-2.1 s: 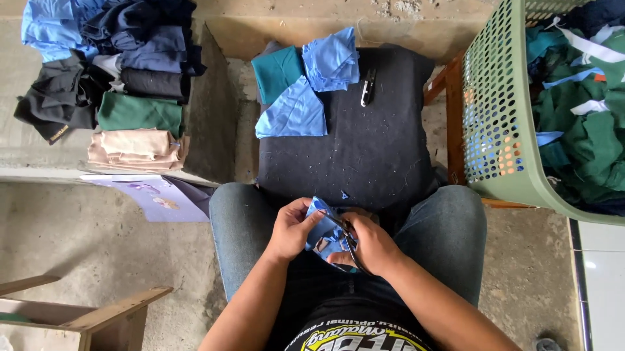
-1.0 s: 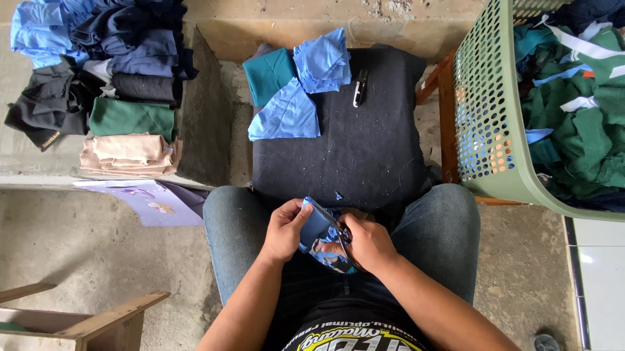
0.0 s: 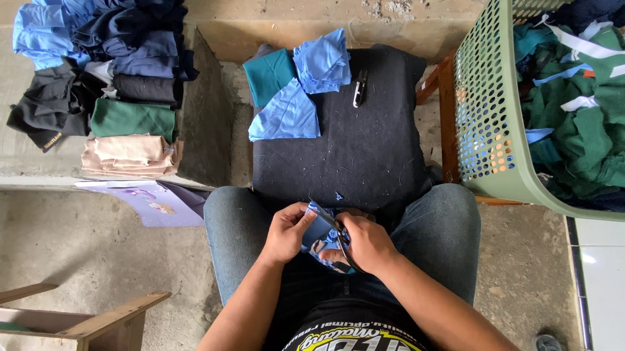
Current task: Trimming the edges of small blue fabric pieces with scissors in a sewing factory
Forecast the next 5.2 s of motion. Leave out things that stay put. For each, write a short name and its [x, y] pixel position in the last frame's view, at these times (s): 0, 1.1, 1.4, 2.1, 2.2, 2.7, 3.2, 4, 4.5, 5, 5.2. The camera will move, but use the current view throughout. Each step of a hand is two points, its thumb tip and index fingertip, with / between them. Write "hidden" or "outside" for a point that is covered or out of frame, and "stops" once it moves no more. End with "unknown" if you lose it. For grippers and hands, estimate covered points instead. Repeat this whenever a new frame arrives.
black-handled scissors: [340, 234] [338, 235] [339, 235] [342, 234] [344, 231] [344, 237] [352, 218] [342, 222] [373, 205] [376, 198] [379, 198]
small light blue fabric piece: [317, 227] [319, 229] [319, 229] [320, 230] [321, 229] [323, 232] [323, 229] [305, 217] [337, 223] [337, 206] [340, 197]
left hand: [317, 212]/[321, 216] [321, 216]/[323, 222] [322, 216]/[325, 224] [321, 216]/[326, 221] [320, 215]/[325, 219] [323, 219]/[324, 223] [319, 214]/[325, 219] [305, 173]/[308, 176] [314, 188]/[307, 192] [320, 213]/[312, 202] [309, 212]/[309, 206]
right hand: [319, 254]/[334, 219] [320, 253]/[335, 222] [325, 243]/[335, 223] [319, 248]/[340, 226] [319, 253]/[341, 222] [322, 263]/[340, 222] [324, 249]/[337, 213] [323, 252]/[324, 215] [346, 220]/[356, 179] [345, 206]/[361, 172] [350, 203]/[367, 174]

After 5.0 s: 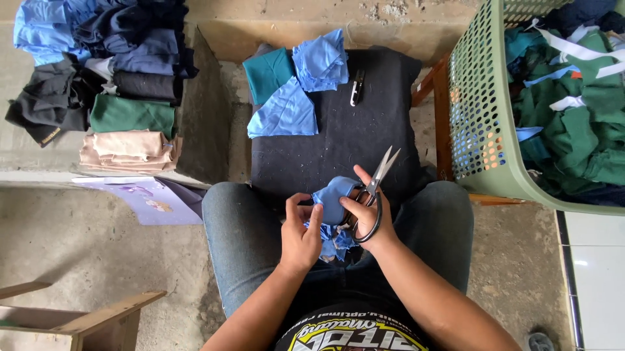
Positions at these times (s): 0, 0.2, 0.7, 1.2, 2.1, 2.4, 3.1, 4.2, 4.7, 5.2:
black-handled scissors: [372, 193] [375, 193] [369, 193] [372, 193] [364, 195] [365, 198] [363, 201] [372, 240] [369, 242] [370, 245]
small light blue fabric piece: [334, 200] [336, 192] [333, 194] [334, 198] [328, 200] [327, 210] [324, 204] [331, 207] [332, 212] [334, 213]
left hand: [317, 206]/[310, 196] [307, 205]/[307, 199] [331, 206]/[328, 219] [340, 220]/[332, 214] [327, 215]/[327, 204] [333, 223]/[333, 207] [330, 216]/[332, 203] [329, 233]/[337, 206] [330, 236]/[339, 210] [333, 238]/[342, 211]
right hand: [342, 200]/[358, 167] [346, 198]/[363, 169] [339, 199]/[355, 169] [345, 194]/[359, 172] [332, 204]/[346, 177] [335, 210]/[345, 181] [336, 217]/[344, 183] [354, 269]/[364, 245] [349, 272]/[358, 249] [349, 270]/[354, 251]

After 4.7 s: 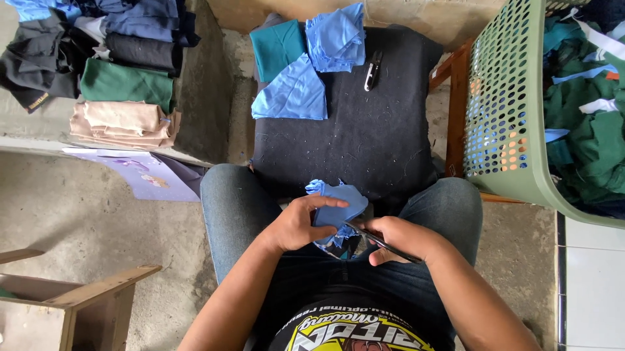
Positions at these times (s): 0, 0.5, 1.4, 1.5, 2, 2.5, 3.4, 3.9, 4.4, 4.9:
black-handled scissors: [377, 241] [377, 243] [370, 245] [371, 245] [370, 245] [367, 243] [367, 239] [364, 239] stops
right hand: [354, 272]/[364, 246] [354, 269]/[359, 247] [342, 248]/[359, 244] [344, 248]/[358, 243] [345, 251]/[358, 243] [346, 252]/[358, 245] [352, 266]/[366, 247] [350, 265]/[366, 248] [352, 268]/[365, 249] [345, 259]/[363, 247]

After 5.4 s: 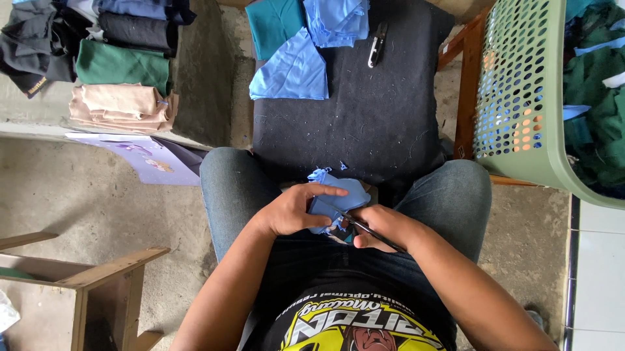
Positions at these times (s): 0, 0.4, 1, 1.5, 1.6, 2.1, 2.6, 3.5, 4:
right hand: [344, 250]/[361, 235] [344, 255]/[365, 232] [351, 255]/[369, 235] [345, 256]/[363, 235] [346, 255]/[365, 237] [351, 256]/[367, 235] [361, 256]/[359, 240] stops

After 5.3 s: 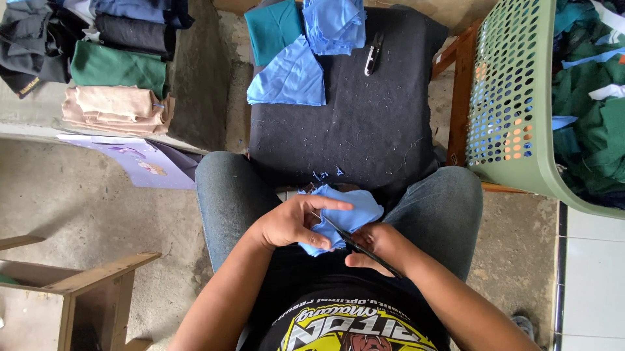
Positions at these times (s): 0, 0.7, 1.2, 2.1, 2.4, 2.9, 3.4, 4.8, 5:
black-handled scissors: [356, 246] [358, 249] [352, 241] [349, 244] [349, 246] [348, 245] [348, 245] [365, 223] [380, 195]
small light blue fabric piece: [343, 214] [335, 202] [336, 207] [331, 209] [332, 215] [334, 216] [334, 215] [328, 205] [331, 191]
left hand: [328, 246]/[348, 204] [323, 241]/[345, 197] [323, 242]/[345, 200] [320, 242]/[343, 201] [322, 245]/[345, 206] [323, 242]/[346, 205] [324, 244]/[346, 206] [324, 245]/[344, 197] [323, 240]/[340, 190]
right hand: [336, 264]/[351, 241] [367, 280]/[352, 258] [365, 274]/[353, 259] [339, 256]/[356, 258] [338, 259]/[358, 260] [350, 263]/[353, 263] [339, 253]/[359, 267] [370, 245]/[362, 248] [363, 211]/[372, 207]

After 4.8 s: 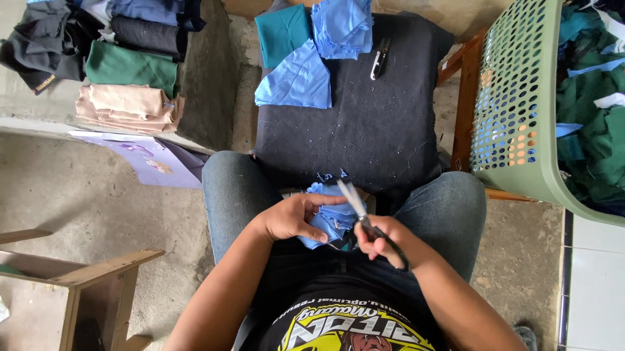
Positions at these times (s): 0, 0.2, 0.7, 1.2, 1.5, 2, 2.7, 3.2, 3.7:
black-handled scissors: [368, 223] [384, 196] [388, 156] stops
small light blue fabric piece: [332, 205] [335, 191] [334, 189] [333, 188] [346, 194] [356, 190] [339, 200] [341, 202] [325, 178]
left hand: [327, 244]/[347, 198] [326, 239]/[344, 190] [321, 232]/[338, 181] [315, 227]/[335, 181] [319, 215]/[328, 171] [331, 226]/[335, 209] [331, 179]/[327, 183] [347, 198]/[330, 185] [317, 178]/[309, 157]
right hand: [372, 244]/[364, 248] [367, 212]/[375, 208] [389, 169]/[403, 166] [342, 198]/[334, 171] [355, 181]/[358, 201] [371, 173]/[365, 184] [351, 196]/[343, 196] [356, 182]/[356, 185] [340, 188]/[358, 174]

